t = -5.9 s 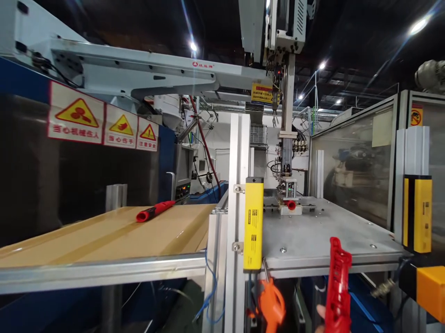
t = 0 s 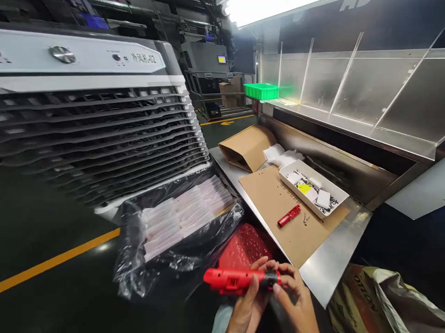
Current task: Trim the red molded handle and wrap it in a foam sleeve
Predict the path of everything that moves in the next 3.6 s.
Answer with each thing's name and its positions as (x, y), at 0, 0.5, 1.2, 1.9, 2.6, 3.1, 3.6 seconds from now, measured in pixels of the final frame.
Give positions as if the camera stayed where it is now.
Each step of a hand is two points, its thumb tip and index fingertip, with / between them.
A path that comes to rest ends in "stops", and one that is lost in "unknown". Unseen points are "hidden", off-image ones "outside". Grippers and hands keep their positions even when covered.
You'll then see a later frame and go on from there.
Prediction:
red handle with black grip: (242, 280) (217, 213) (217, 202) (226, 207) (236, 206) (236, 195) (240, 212)
small metal clippers: (306, 219) (306, 219) (306, 219) (306, 219) (306, 219) (306, 219) (303, 231)
left hand: (252, 274)/(262, 259) (225, 211)/(235, 210) (225, 200)/(232, 203) (227, 203)/(234, 208) (242, 210)/(247, 203) (243, 202)/(244, 197) (238, 206)/(246, 208)
right hand: (274, 284)/(269, 286) (234, 216)/(233, 220) (235, 211)/(235, 213) (226, 222)/(230, 214) (279, 243)/(284, 238) (302, 212)/(306, 214) (297, 219)/(302, 219)

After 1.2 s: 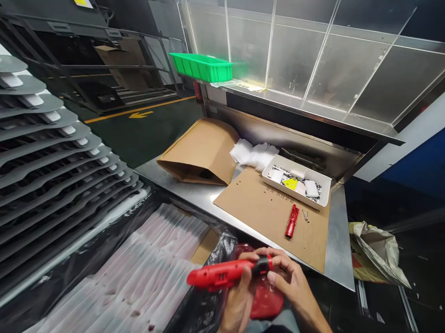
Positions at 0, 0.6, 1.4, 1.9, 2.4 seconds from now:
red handle with black grip: (231, 273) (247, 271) (270, 265) (252, 241) (265, 261)
small metal clippers: (306, 216) (306, 216) (306, 216) (306, 216) (322, 234)
left hand: (246, 264)/(254, 260) (249, 265)/(261, 265) (283, 267)/(279, 250) (270, 249)/(259, 237) (263, 258)/(265, 246)
right hand: (270, 273)/(265, 270) (260, 295)/(258, 275) (329, 274)/(326, 261) (306, 212)/(307, 211) (321, 229)/(317, 223)

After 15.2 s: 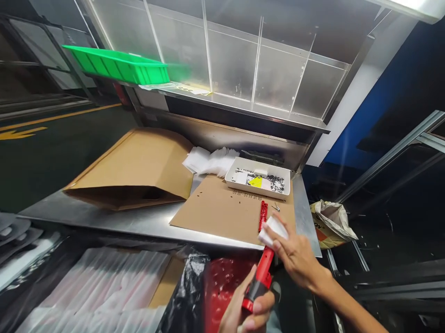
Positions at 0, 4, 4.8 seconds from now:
red handle with black grip: (261, 276) (253, 266) (259, 268)
white folded pad: (273, 231) (283, 238) (280, 236)
left hand: (254, 275)/(260, 296) (250, 281)/(257, 248) (258, 283)/(257, 253)
right hand: (270, 261)/(255, 241) (282, 248)/(269, 231) (281, 255)/(268, 239)

